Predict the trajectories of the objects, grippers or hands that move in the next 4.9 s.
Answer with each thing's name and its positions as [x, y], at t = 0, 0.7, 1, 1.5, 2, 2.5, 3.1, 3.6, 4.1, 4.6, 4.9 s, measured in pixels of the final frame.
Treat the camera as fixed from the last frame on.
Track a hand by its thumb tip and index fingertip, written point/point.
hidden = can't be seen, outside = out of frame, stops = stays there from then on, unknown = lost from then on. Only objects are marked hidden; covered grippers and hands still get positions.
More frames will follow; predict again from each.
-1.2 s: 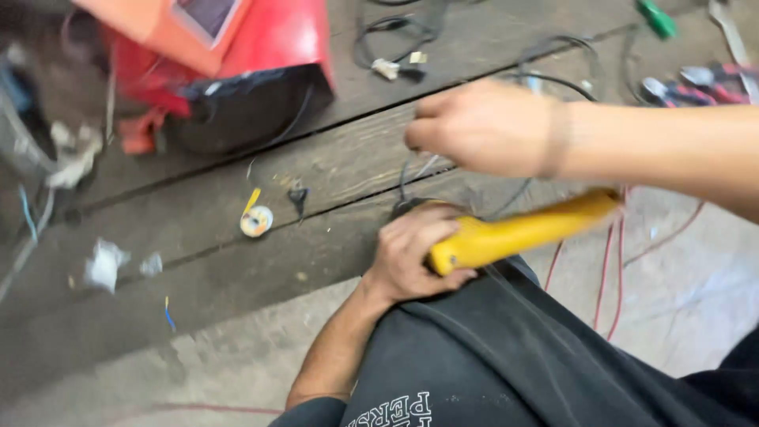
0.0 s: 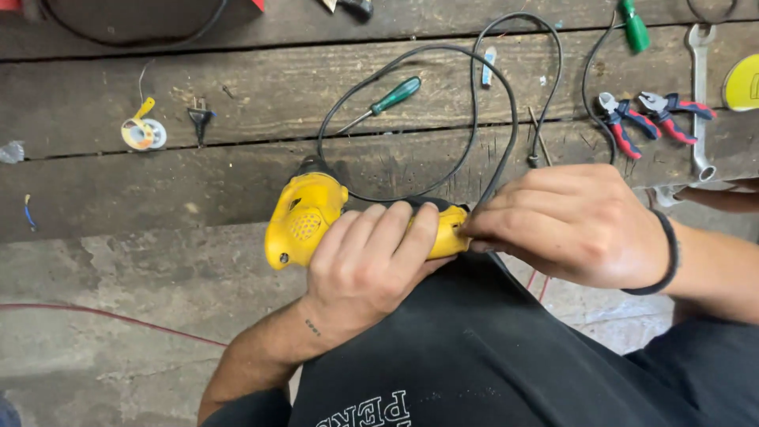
yellow corded electric drill: [350, 228] [356, 210] [361, 207] [362, 207] [360, 205] [358, 207] [396, 216] [392, 218] [398, 234] [400, 243] [380, 220]
left hand: [462, 249]/[429, 209] [466, 243]/[439, 197] [463, 246]/[440, 197] [463, 251]/[436, 202] [465, 254]/[441, 201] [461, 253]/[437, 204] [434, 253]/[421, 197] [375, 218]/[363, 173] [383, 231]/[375, 191] [384, 242]/[382, 199] [398, 257]/[393, 209]
right hand: [480, 248]/[470, 229] [460, 221]/[494, 225] [440, 221]/[491, 228] [463, 233]/[488, 236] [459, 239]/[477, 226] [445, 243]/[493, 234] [465, 253]/[485, 232] [468, 254]/[469, 243] [466, 274]/[460, 253] [470, 278]/[456, 260] [452, 263]/[474, 253]

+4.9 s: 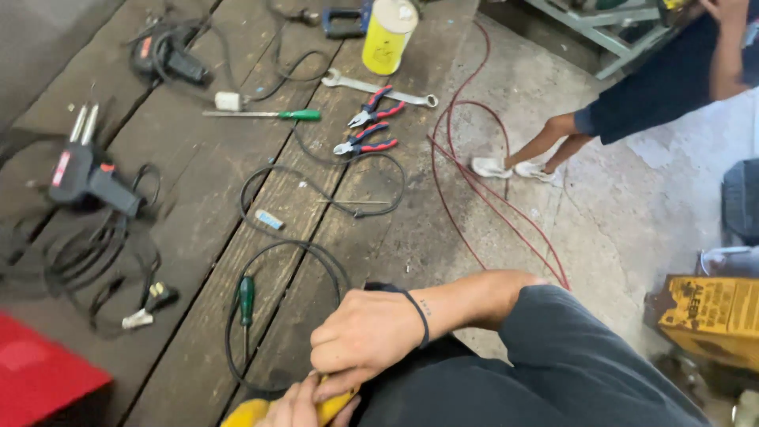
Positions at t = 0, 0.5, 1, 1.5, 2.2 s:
yellow corded electric drill: [291, 412] outside outside outside outside
left hand: [356, 389]/[312, 373] [333, 425]/[301, 411] outside outside [304, 401]/[262, 400]
right hand: [321, 399]/[338, 363] outside/[324, 398] [223, 324]/[231, 307] outside [212, 362]/[212, 355]

